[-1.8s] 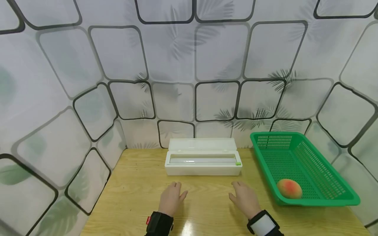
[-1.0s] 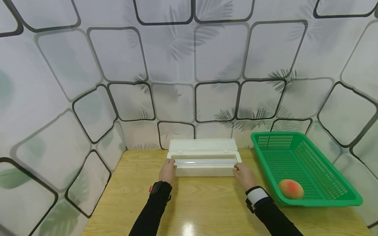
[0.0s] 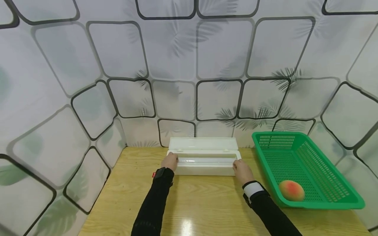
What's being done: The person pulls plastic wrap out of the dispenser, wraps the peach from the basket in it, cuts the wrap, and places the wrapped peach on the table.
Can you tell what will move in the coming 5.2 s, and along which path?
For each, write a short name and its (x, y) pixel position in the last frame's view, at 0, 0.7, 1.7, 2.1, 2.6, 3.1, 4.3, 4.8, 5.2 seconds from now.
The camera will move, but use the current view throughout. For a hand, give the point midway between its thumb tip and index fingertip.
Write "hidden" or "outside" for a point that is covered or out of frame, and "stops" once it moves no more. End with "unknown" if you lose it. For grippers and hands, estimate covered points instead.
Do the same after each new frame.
clear plastic wrap: (206, 160) (206, 160) (206, 160) (204, 159) (204, 159) (204, 158) (206, 154) stops
left hand: (178, 161) (177, 154) (176, 155) (176, 155) (176, 156) (175, 155) (174, 149) stops
right hand: (233, 166) (227, 162) (225, 161) (232, 160) (234, 159) (235, 158) (235, 149) (236, 145) (237, 144)

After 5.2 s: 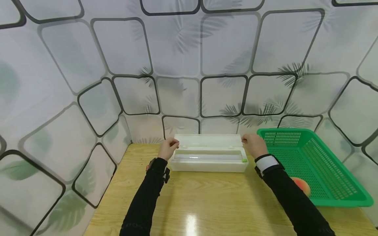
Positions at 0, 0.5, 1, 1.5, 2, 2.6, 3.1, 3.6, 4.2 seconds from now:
clear plastic wrap: (210, 148) (210, 147) (210, 145) (211, 145) (210, 146) (211, 149) (211, 152) (211, 158) (212, 163)
left hand: (178, 143) (178, 139) (176, 135) (174, 133) (171, 133) (169, 139) (166, 145) (164, 157) (162, 166)
right hand: (242, 141) (243, 138) (246, 134) (248, 132) (249, 134) (256, 141) (260, 148) (263, 162) (265, 169)

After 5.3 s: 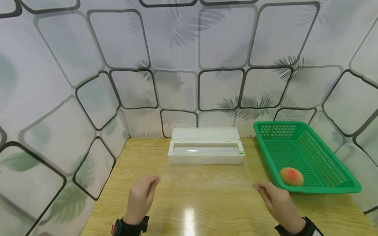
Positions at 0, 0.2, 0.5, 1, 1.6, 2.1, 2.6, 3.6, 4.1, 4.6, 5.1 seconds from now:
clear plastic wrap: (207, 168) (207, 171) (207, 176) (207, 180) (208, 185) (209, 188) (208, 190) stops
left hand: (159, 180) (160, 185) (162, 195) (164, 206) (171, 220) (172, 225) (171, 228) (171, 233) (174, 230) (174, 228) (175, 215)
right hand: (255, 188) (255, 194) (252, 204) (248, 213) (248, 222) (249, 235) (250, 232) (247, 233) (247, 232) (246, 228) (241, 217)

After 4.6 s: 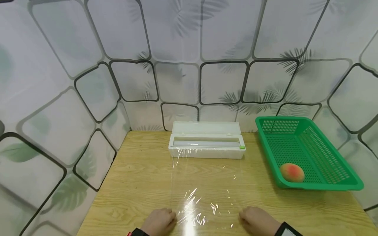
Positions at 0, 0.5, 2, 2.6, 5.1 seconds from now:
left hand: (173, 221) (174, 208) (180, 202) stops
right hand: (244, 222) (239, 211) (271, 175) (285, 164) unknown

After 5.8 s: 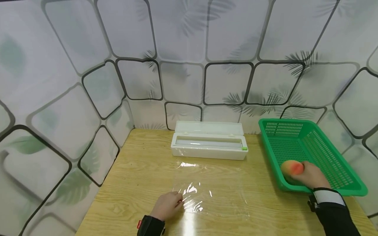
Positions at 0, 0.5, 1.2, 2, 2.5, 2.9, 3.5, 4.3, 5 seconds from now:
peach: (293, 168) (294, 163) (274, 164) (228, 178) (210, 189) stops
left hand: (181, 203) (182, 203) (183, 203) (185, 204) (187, 205) (186, 206) (187, 206) (186, 211) (189, 205)
right hand: (294, 171) (295, 167) (276, 165) (229, 180) (213, 189) (210, 189) (208, 189) (227, 210) (229, 207)

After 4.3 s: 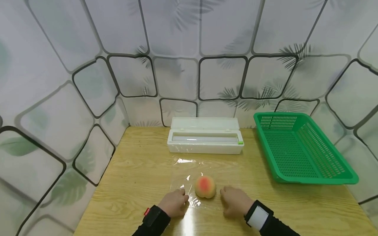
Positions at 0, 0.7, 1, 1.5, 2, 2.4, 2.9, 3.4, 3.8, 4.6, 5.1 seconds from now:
clear plastic wrap: (206, 184) (206, 181) (206, 181) (206, 180) (206, 180) (206, 180) (206, 180) (206, 177) (204, 174) stops
peach: (205, 186) (205, 186) (205, 186) (205, 186) (206, 186) (207, 186) (207, 186) (207, 181) (204, 176) (205, 172) (206, 171)
left hand: (184, 206) (187, 201) (186, 198) (190, 189) (203, 189) (205, 186) (206, 185) (206, 179) (206, 174) (198, 169) (194, 161)
right hand: (224, 204) (226, 201) (226, 198) (226, 196) (226, 197) (226, 197) (223, 194) (208, 203) (207, 192) (209, 179) (209, 177)

